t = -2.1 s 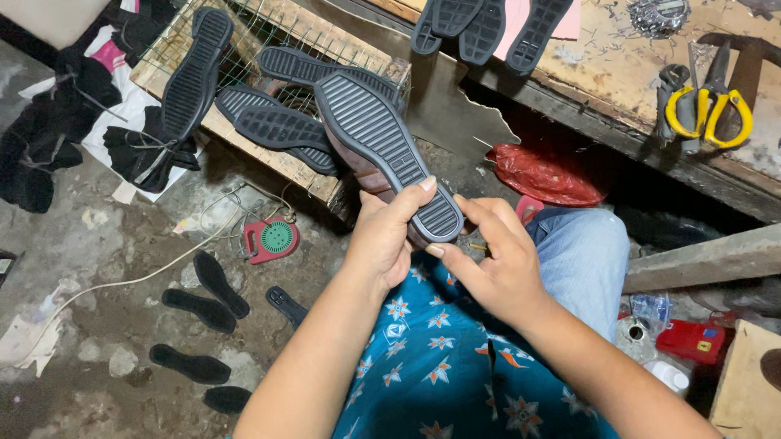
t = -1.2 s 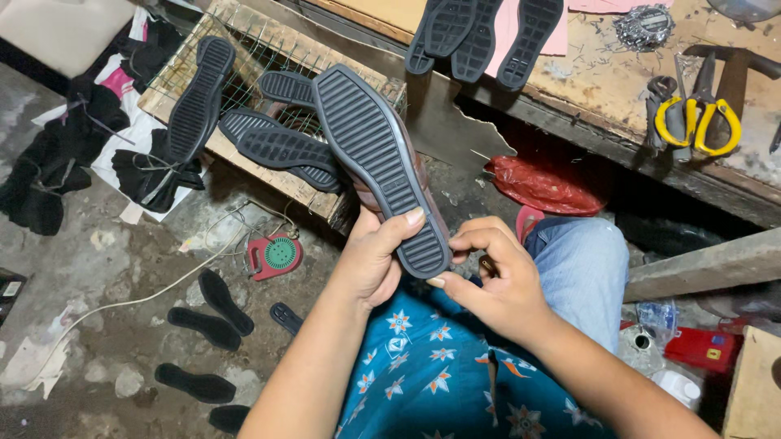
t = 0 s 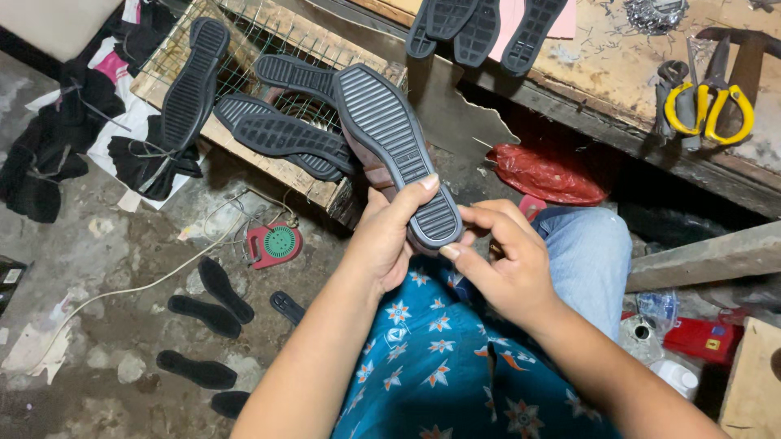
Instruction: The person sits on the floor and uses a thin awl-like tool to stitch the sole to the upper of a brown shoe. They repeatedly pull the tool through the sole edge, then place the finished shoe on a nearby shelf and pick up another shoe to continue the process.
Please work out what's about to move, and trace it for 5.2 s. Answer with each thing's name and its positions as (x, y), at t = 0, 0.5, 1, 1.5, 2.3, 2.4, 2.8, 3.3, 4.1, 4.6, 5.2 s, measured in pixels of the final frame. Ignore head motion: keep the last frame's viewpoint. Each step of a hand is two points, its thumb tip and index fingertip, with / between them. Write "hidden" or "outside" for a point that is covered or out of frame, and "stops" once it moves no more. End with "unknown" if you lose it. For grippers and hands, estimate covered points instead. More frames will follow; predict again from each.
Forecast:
black ribbed rubber sole: (397, 154) (392, 157) (385, 158) (477, 242) (436, 219) (405, 199) (373, 181) (370, 176) (379, 156) (396, 151) (399, 148)
brown shoe upper: (373, 168) (369, 170) (362, 173) (438, 237) (405, 245) (383, 232) (414, 171) (416, 176) (358, 179) (371, 165) (374, 164)
thin yellowish awl-like tool: (495, 250) (490, 252) (488, 253) (524, 245) (613, 224) (578, 245) (479, 249) (474, 255) (487, 236) (502, 212) (497, 233)
left hand: (429, 178)/(424, 169) (424, 183)/(427, 178) (416, 191)/(412, 168) (477, 307)/(445, 205) (460, 288)/(425, 201) (447, 272)/(428, 202) (427, 244)/(413, 183) (428, 239)/(415, 185) (424, 207)/(406, 159) (428, 183)/(427, 172) (433, 177)/(430, 162)
right hand: (450, 252)/(458, 210) (444, 257)/(454, 209) (451, 257)/(453, 214) (502, 202)/(515, 151) (573, 226)/(544, 199) (557, 240)/(531, 209) (475, 261)/(472, 237) (466, 262)/(463, 244) (473, 242)/(473, 231) (480, 221)/(481, 217) (480, 239)/(480, 235)

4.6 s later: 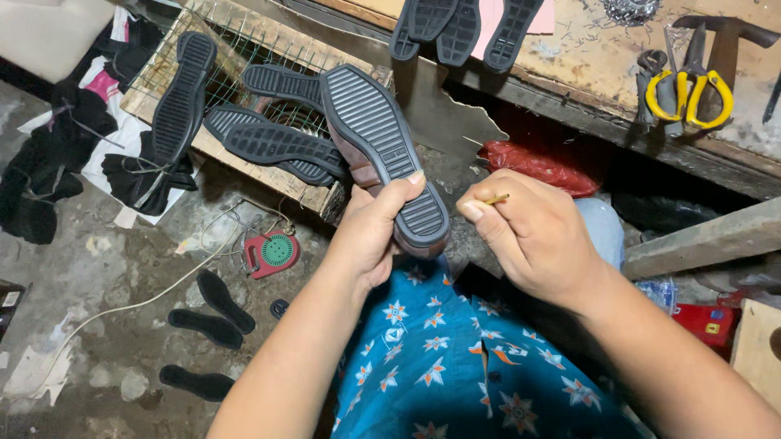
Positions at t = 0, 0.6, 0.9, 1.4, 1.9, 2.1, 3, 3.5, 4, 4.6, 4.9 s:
black ribbed rubber sole: (384, 149) (386, 146) (390, 148) (393, 146) (388, 139) (388, 139) (370, 128) (375, 133) (385, 137) (399, 140) (398, 143)
brown shoe upper: (360, 163) (363, 163) (366, 165) (370, 162) (364, 157) (363, 156) (348, 154) (353, 157) (369, 171) (378, 175) (378, 179)
thin yellowish awl-like tool: (488, 201) (484, 222) (492, 226) (491, 229) (478, 239) (475, 241) (441, 241) (433, 242) (453, 229) (442, 218) (436, 231)
left hand: (416, 178)/(416, 168) (421, 172)/(419, 158) (423, 176)/(419, 160) (429, 174)/(425, 159) (426, 168)/(410, 160) (424, 167)/(399, 159) (417, 164)/(372, 152) (420, 168)/(379, 156) (441, 193)/(375, 158) (450, 210)/(378, 170) (442, 209)/(379, 170)
right hand: (468, 211)/(468, 208) (468, 229)/(467, 224) (478, 229)/(478, 225) (478, 232)/(478, 228) (469, 243)/(467, 232) (464, 245)/(462, 235) (437, 251)/(430, 232) (432, 252)/(427, 232) (451, 236)/(446, 221) (438, 227)/(430, 211) (436, 238)/(431, 222)

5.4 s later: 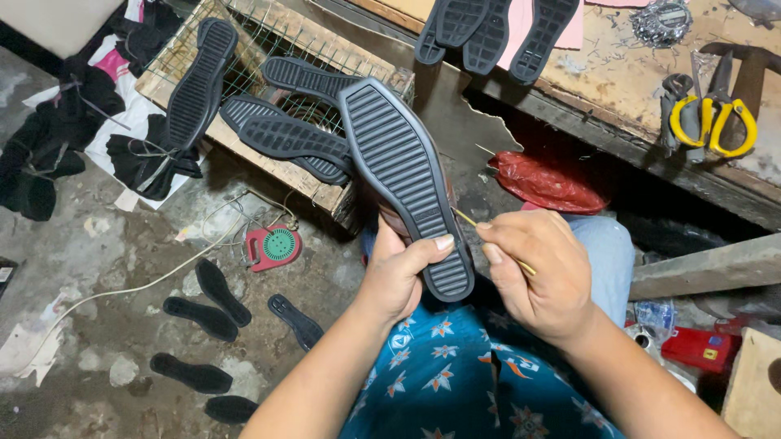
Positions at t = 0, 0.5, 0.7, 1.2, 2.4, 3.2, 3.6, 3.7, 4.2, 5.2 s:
black ribbed rubber sole: (406, 184) (447, 204) (439, 214) (417, 241) (438, 254) (434, 255) (432, 255) (430, 253) (416, 252) (377, 243)
brown shoe upper: (389, 215) (413, 215) (407, 219) (402, 181) (435, 202) (426, 204) (422, 204) (417, 204) (396, 203) (371, 199)
thin yellowish awl-like tool: (494, 241) (490, 199) (482, 210) (464, 233) (490, 232) (491, 233) (497, 234) (501, 234) (477, 241) (433, 258)
left hand: (447, 243)/(431, 187) (453, 272)/(428, 193) (443, 275)/(419, 195) (430, 219)/(414, 166) (464, 236)/(458, 198) (456, 235)/(450, 202) (453, 236)/(445, 202) (449, 236)/(442, 205) (425, 233)/(416, 200) (360, 213)/(351, 189)
right hand: (494, 247)/(491, 233) (458, 211)/(452, 177) (448, 224)/(445, 188) (433, 257)/(433, 208) (487, 241)/(480, 221) (485, 241)/(477, 222) (486, 241)/(479, 223) (489, 240)/(482, 222) (469, 251)/(464, 228) (426, 273)/(419, 249)

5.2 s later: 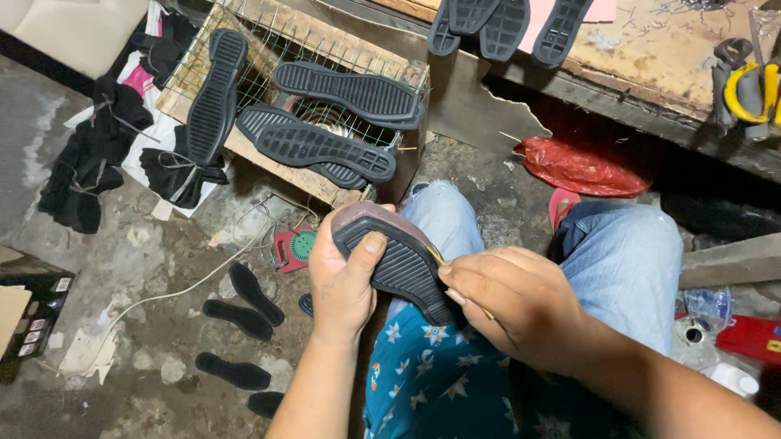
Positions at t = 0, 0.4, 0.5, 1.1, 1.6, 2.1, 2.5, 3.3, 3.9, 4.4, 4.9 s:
black ribbed rubber sole: (400, 266) (386, 260) (382, 260) (378, 254) (428, 246) (483, 271) (504, 259) (529, 217) (526, 213) (528, 222) (528, 220)
brown shoe upper: (390, 219) (387, 222) (385, 221) (386, 219) (403, 255) (484, 208) (503, 199) (512, 200) (508, 199) stops
thin yellowish awl-like tool: (460, 284) (455, 286) (453, 284) (452, 294) (528, 213) (552, 203) (601, 222) (572, 221) (579, 220) (594, 225) (584, 222)
left hand: (379, 237)/(370, 210) (355, 229)/(352, 205) (352, 229)/(351, 207) (342, 220)/(347, 200) (428, 207)/(421, 181) (526, 249)/(498, 193) (542, 233)/(533, 195) (544, 219)/(530, 190) (544, 221)/(529, 192) (545, 227)/(528, 194) (544, 227)/(528, 195)
right hand: (454, 299)/(445, 276) (453, 305)/(442, 284) (450, 304)/(441, 282) (455, 312)/(444, 291) (506, 226)/(489, 191) (521, 226)/(514, 185) (605, 219)/(582, 192) (560, 225)/(559, 215) (568, 220)/(567, 210) (587, 221)/(584, 213) (575, 218)/(574, 211)

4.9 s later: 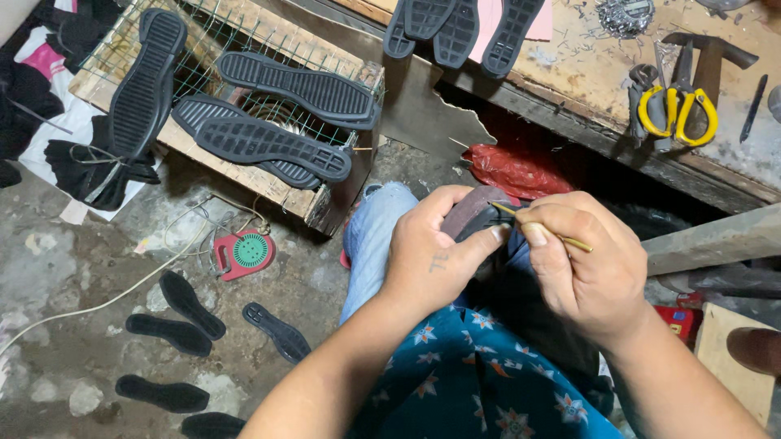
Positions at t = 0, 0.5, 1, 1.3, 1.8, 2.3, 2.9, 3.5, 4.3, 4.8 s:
black ribbed rubber sole: (488, 224) (487, 237) (472, 224) (470, 240) (480, 256) (500, 270) (516, 281) (509, 278) (513, 286) (523, 282)
brown shoe upper: (467, 209) (465, 210) (443, 217) (478, 259) (463, 236) (476, 249) (496, 256) stops
thin yellowish awl-like tool: (541, 227) (550, 201) (542, 178) (543, 205) (549, 219) (562, 244) (557, 276) (512, 284) (550, 272) (584, 264)
left hand: (503, 231)/(488, 201) (497, 239)/(484, 201) (449, 278)/(427, 216) (431, 280)/(427, 235) (443, 294)/(434, 267) (460, 292)/(453, 248) (490, 293)/(467, 256) stops
right hand: (532, 223)/(532, 216) (530, 223)/(524, 185) (517, 189)/(513, 184) (523, 207)/(524, 225) (530, 221)/(524, 230) (540, 249)/(537, 230) (571, 268)/(556, 257) (509, 289)/(504, 281) (546, 275)/(543, 267) (581, 265)/(575, 258)

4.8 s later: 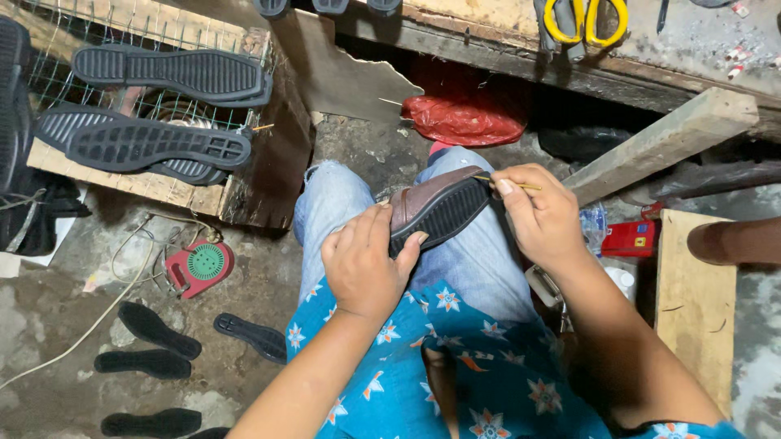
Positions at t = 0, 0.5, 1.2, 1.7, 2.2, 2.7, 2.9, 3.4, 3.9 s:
black ribbed rubber sole: (439, 216) (440, 216) (421, 212) (418, 213) (408, 222) (414, 249) (449, 262) (458, 258) (471, 249)
brown shoe upper: (421, 198) (420, 199) (406, 201) (404, 202) (397, 201) (399, 208) (416, 215) (364, 123) (296, 85)
thin yellowish awl-like tool: (508, 183) (501, 187) (440, 222) (424, 225) hidden hidden hidden (484, 226) (427, 204)
left hand: (419, 237)/(386, 205) (420, 235)/(388, 205) (416, 237)/(365, 197) (411, 239)/(367, 200) (399, 252)/(364, 195) (372, 259)/(350, 200) (399, 246)/(387, 184) (373, 145)/(356, 103) (323, 109)/(275, 54)
right hand: (505, 184)/(499, 178) (496, 188)/(488, 183) (442, 224)/(432, 219) (421, 229)/(415, 224) (431, 239)/(422, 200) (447, 263)/(435, 218) (485, 277)/(459, 230) (478, 271)/(471, 216) (427, 217)/(402, 187)

